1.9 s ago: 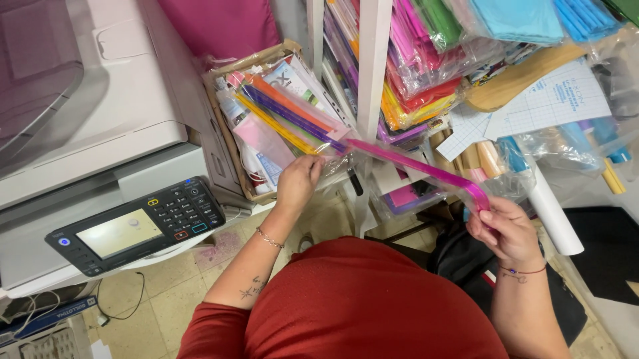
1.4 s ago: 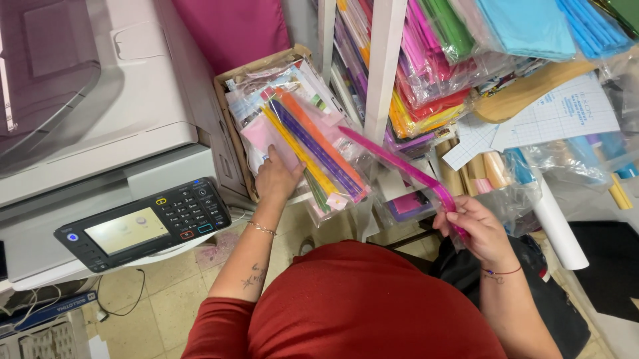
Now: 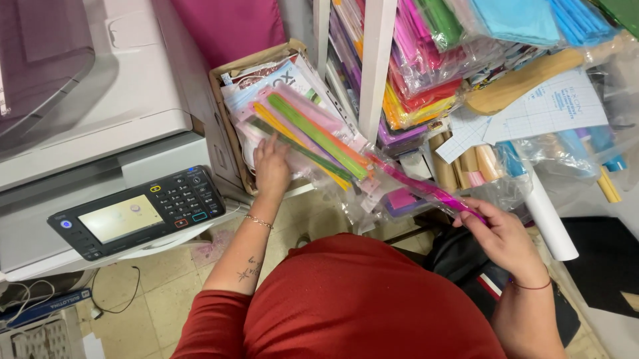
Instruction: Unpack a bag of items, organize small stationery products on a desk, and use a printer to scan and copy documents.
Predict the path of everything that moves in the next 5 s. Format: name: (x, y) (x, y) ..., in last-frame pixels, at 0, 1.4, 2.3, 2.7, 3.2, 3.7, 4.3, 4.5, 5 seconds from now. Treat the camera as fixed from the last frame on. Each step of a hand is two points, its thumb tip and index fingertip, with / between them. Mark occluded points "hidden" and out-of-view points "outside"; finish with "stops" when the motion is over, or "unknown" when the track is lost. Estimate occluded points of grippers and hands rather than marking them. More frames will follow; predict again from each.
magenta ruler in clear sleeve: (421, 186) (411, 208) (357, 172) (310, 141) (320, 144) (320, 144) (308, 139) (309, 136) (318, 138)
left hand: (282, 160)/(290, 147) (317, 179)/(318, 173) (331, 160)/(329, 160) (338, 171)/(335, 169) (349, 220)/(353, 188) (350, 225)/(362, 181) (335, 163)/(345, 164) (335, 161)/(347, 163) (354, 196)/(350, 159)
right hand: (468, 220)/(459, 208) (492, 234)/(477, 229) (410, 207)/(402, 199) (355, 171)/(353, 164) (413, 182)/(413, 168) (419, 173)/(409, 162) (392, 178)/(397, 163) (376, 174)/(372, 177) (382, 180)/(380, 178)

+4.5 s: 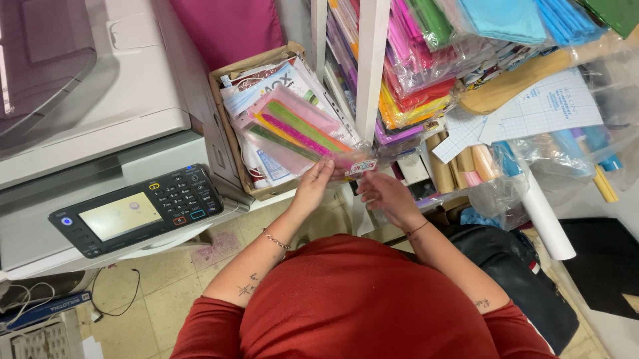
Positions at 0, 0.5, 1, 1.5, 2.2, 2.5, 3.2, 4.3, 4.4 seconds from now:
magenta ruler in clear sleeve: (305, 139) (314, 141) (320, 141) (314, 138) hidden hidden (307, 108) (327, 107) (325, 95)
clear bag of colored rulers: (302, 136) (308, 138) (315, 137) (312, 133) (319, 117) (331, 128) (322, 97) (327, 97) (325, 85)
left hand: (331, 164)/(343, 165) (349, 198)/(346, 161) (386, 229)/(392, 190) (368, 181)/(365, 163) (344, 107)/(339, 102) (343, 69)/(351, 58) (321, 51)/outside outside outside
right hand: (372, 176)/(368, 180) (377, 182)/(376, 181) (395, 181)/(401, 163) (389, 173)/(398, 144) (354, 147)/(364, 113) (349, 97)/(362, 57) (396, 24)/(389, 13) outside outside

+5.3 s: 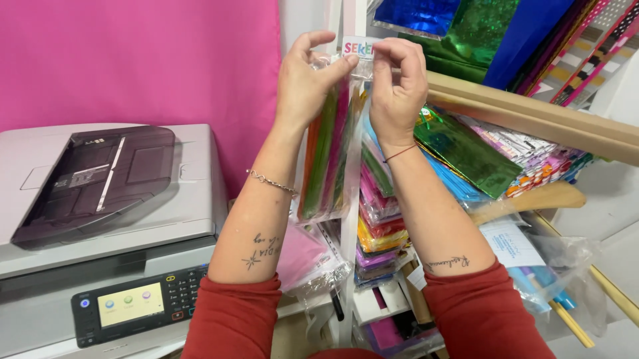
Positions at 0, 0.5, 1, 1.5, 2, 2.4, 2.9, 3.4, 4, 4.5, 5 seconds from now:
magenta ruler in clear sleeve: (337, 140) (341, 87) (347, 64) (341, 71) (338, 54) (338, 54) (338, 54) hidden hidden hidden hidden
clear bag of colored rulers: (330, 140) (336, 81) (344, 62) (343, 67) (339, 57) (339, 57) (339, 57) hidden hidden hidden hidden
left hand: (352, 56)/(331, 44) outside outside outside outside (360, 171)/(354, 150) outside outside outside outside outside
right hand: (376, 52)/(376, 49) outside outside outside outside (362, 169)/(359, 146) outside/(264, 356) outside outside outside outside

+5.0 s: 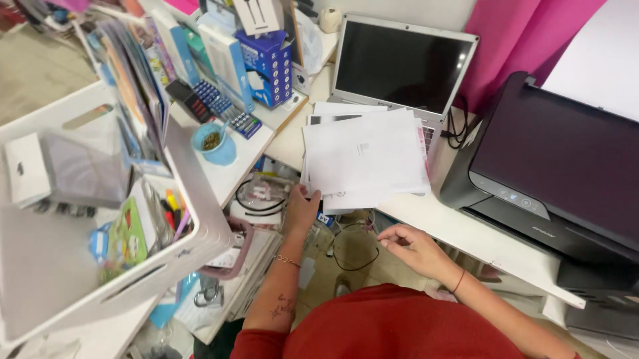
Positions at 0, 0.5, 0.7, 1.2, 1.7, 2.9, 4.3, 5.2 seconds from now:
white sheet with small text block: (364, 158) (366, 164) (365, 164) (330, 136) (498, 128) (577, 159) stops
workbook cover sheet with train photo: hidden hidden hidden (406, 131) (406, 131) (406, 131) (386, 133) (383, 142)
sheet with ornate gray lettering drawing: hidden hidden hidden hidden hidden (358, 195) (351, 170) (350, 173)
left hand: (319, 192)/(303, 187) (330, 193)/(303, 183) (325, 195)/(303, 180) (293, 179)/(291, 175) (411, 164)/(415, 156) (317, 182)/(305, 178) (318, 177)/(297, 174) (317, 179)/(310, 176)
right hand: (387, 244)/(381, 240) (382, 238)/(378, 234) (387, 236)/(382, 234) (406, 232)/(400, 227) (517, 232)/(502, 213) (402, 208)/(397, 196) (389, 159)/(385, 149) (390, 174)/(388, 164)

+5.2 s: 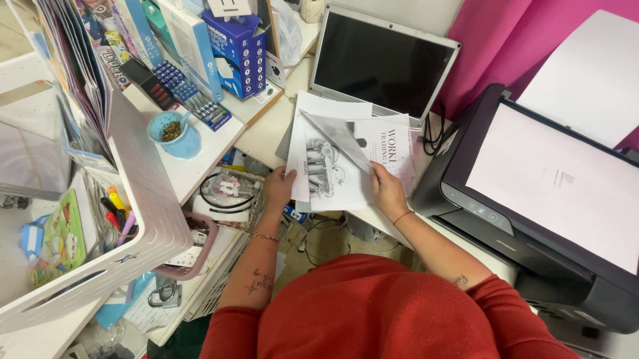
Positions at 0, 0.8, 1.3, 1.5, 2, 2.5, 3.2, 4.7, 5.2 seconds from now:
workbook cover sheet with train photo: (364, 142) (368, 141) (366, 143) (364, 142) (389, 152) (363, 143) stops
sheet with ornate gray lettering drawing: (329, 170) (332, 167) (323, 165) (300, 165) (303, 135) (272, 101) (225, 100) (506, 159) (510, 165)
printed table sheets with pink edge: (409, 165) (409, 165) (409, 165) (409, 165) (409, 165) (409, 165) (409, 165) (598, 191) (607, 207)
left hand: (295, 172)/(288, 168) (309, 165)/(305, 165) (304, 176)/(294, 157) (276, 180)/(266, 159) (267, 159)/(261, 134) (251, 136)/(238, 107) (223, 135)/(203, 101) (478, 143)/(475, 129) (475, 146)/(466, 121)
right hand: (371, 173)/(370, 163) (373, 172)/(372, 164) (372, 175)/(370, 163) (366, 179)/(362, 165) (354, 187)/(352, 188) (335, 193)/(324, 190) (328, 205)/(317, 193) outside (505, 216)/(527, 184)

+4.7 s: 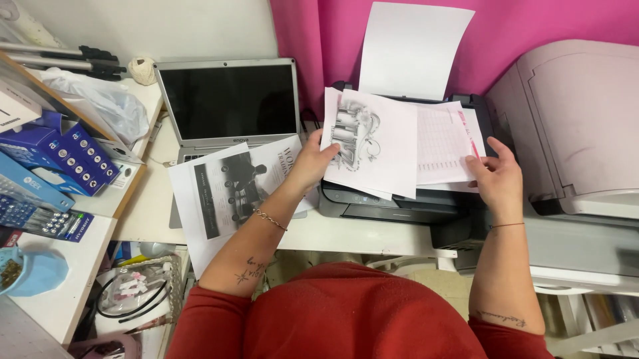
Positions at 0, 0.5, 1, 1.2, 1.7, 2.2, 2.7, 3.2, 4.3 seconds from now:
workbook cover sheet with train photo: (245, 186) (245, 186) (245, 186) (245, 186) (245, 186) (245, 186) (245, 186) (239, 189) (225, 198)
sheet with ornate gray lettering drawing: (371, 143) (380, 144) (385, 138) (384, 139) (394, 149) (388, 152) (400, 157) stops
printed table sheets with pink edge: (441, 145) (448, 159) stops
blank white sheet: (202, 234) (202, 234) (202, 234) (202, 234) (202, 234) (202, 234) (202, 234) (203, 259) (206, 263)
left hand: (337, 143)/(332, 129) (339, 144)/(323, 124) (339, 147)/(328, 125) (337, 148)/(324, 125) (339, 169)/(339, 146) (313, 176)/(310, 157) (194, 243)/(180, 235) (194, 249)/(197, 249) (241, 270)/(242, 264)
right hand: (480, 151)/(481, 141) (379, 203)/(382, 167) (379, 188)/(382, 161) (385, 187)/(382, 175) (442, 153)/(434, 150) (411, 159)/(408, 142) (273, 230)/(262, 215) (267, 225)/(260, 211) (257, 228)/(262, 222)

